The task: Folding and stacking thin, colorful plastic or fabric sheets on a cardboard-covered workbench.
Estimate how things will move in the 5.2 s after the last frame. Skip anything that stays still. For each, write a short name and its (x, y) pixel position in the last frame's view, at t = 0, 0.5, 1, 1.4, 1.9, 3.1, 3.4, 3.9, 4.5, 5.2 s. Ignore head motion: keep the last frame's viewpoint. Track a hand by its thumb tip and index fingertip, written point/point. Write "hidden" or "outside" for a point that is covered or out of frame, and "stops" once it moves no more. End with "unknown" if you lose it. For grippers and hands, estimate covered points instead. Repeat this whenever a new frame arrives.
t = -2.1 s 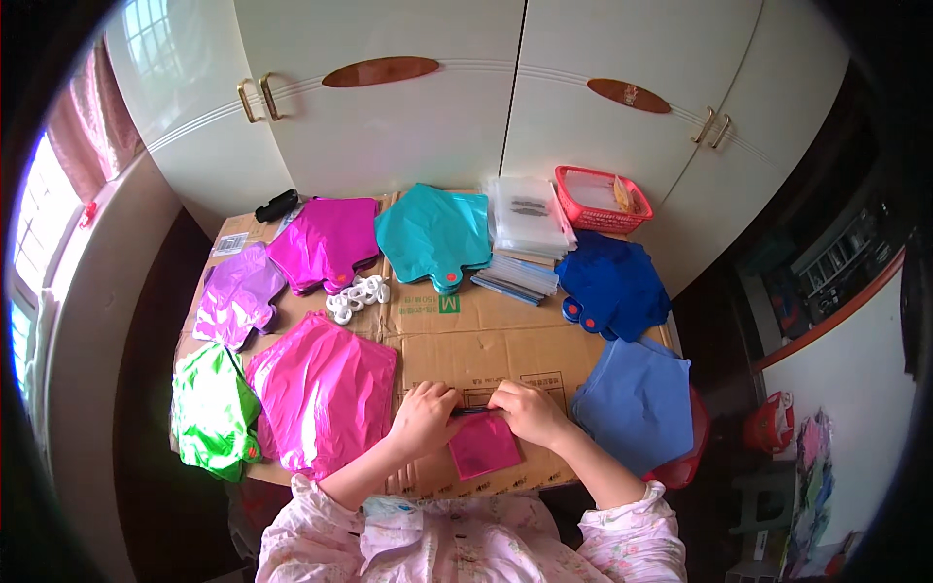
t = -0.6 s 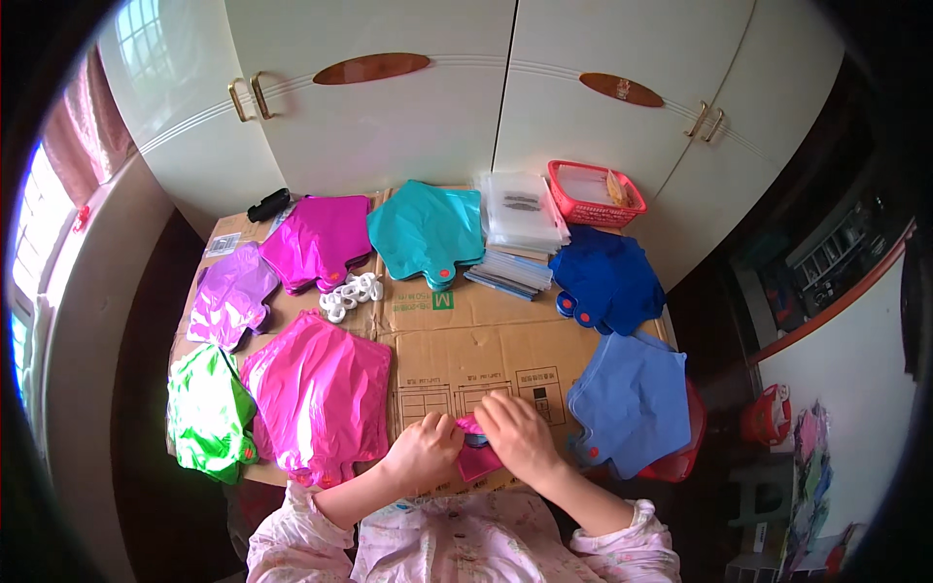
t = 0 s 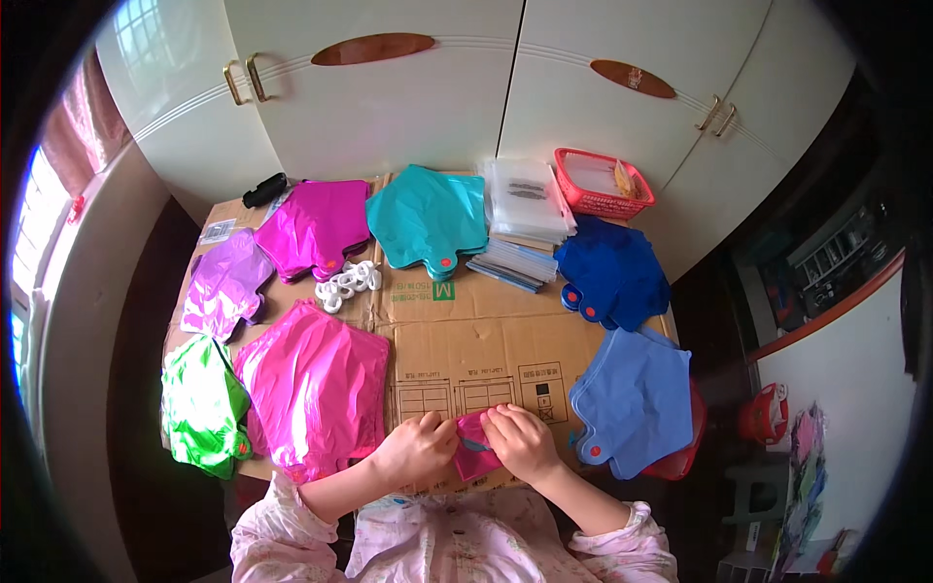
folded pink foil balloon: (474, 447) (471, 444) (474, 451) (470, 448) (471, 452) (472, 452) (473, 452) (473, 450) (474, 480) (461, 388)
backing card with blue flap: hidden hidden hidden hidden hidden (505, 303) (507, 305) (517, 294) (483, 350) (479, 360)
left hand: (440, 453)/(441, 442) (436, 455)/(437, 439) (469, 496)/(461, 428) (454, 354)/(461, 341) (498, 332)/(497, 278) (494, 328)/(502, 283) (493, 327)/(498, 290) (496, 302)/(497, 296) (446, 407)/(454, 396) (447, 460)/(437, 414)
right hand: (490, 427)/(489, 417) (495, 442)/(488, 419) (475, 463)/(484, 419) (469, 490)/(475, 430) (467, 491)/(471, 437) unknown

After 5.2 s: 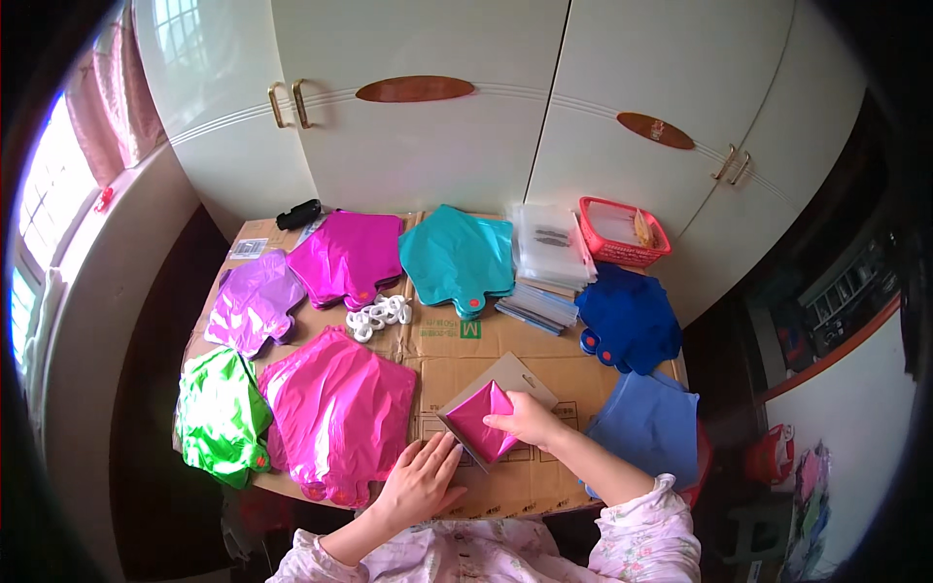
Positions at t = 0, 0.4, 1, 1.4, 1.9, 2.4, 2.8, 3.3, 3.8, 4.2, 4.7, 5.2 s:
folded pink foil balloon: (480, 421) (480, 419) (478, 420) (487, 419) (486, 423) (487, 421) (483, 422) (478, 432) (481, 431) (481, 434) stops
backing card with blue flap: (500, 396) (500, 404) (496, 405) (492, 405) (490, 407) (496, 406) (490, 407) (476, 413) stops
small white ribbon coil: hidden hidden hidden hidden hidden hidden hidden (409, 312) (452, 373) (470, 399) (476, 425) hidden
left hand: (463, 488)/(457, 445) (468, 487)/(474, 447) (471, 488)/(477, 451) (475, 492)/(480, 450) (475, 496)/(482, 451) (477, 498)/(483, 452) (480, 497)/(485, 453) (496, 501)/(491, 460) stops
right hand: (483, 419)/(481, 403) (478, 421)/(485, 401) (480, 426)/(485, 400) (489, 405)/(486, 383) (489, 403)/(477, 391) (518, 440)/(496, 423) (514, 437)/(491, 426) (406, 315)/(420, 314) (456, 371)/(463, 367) (479, 408)/(484, 388) (477, 428)/(477, 420) (484, 438)/(476, 433)

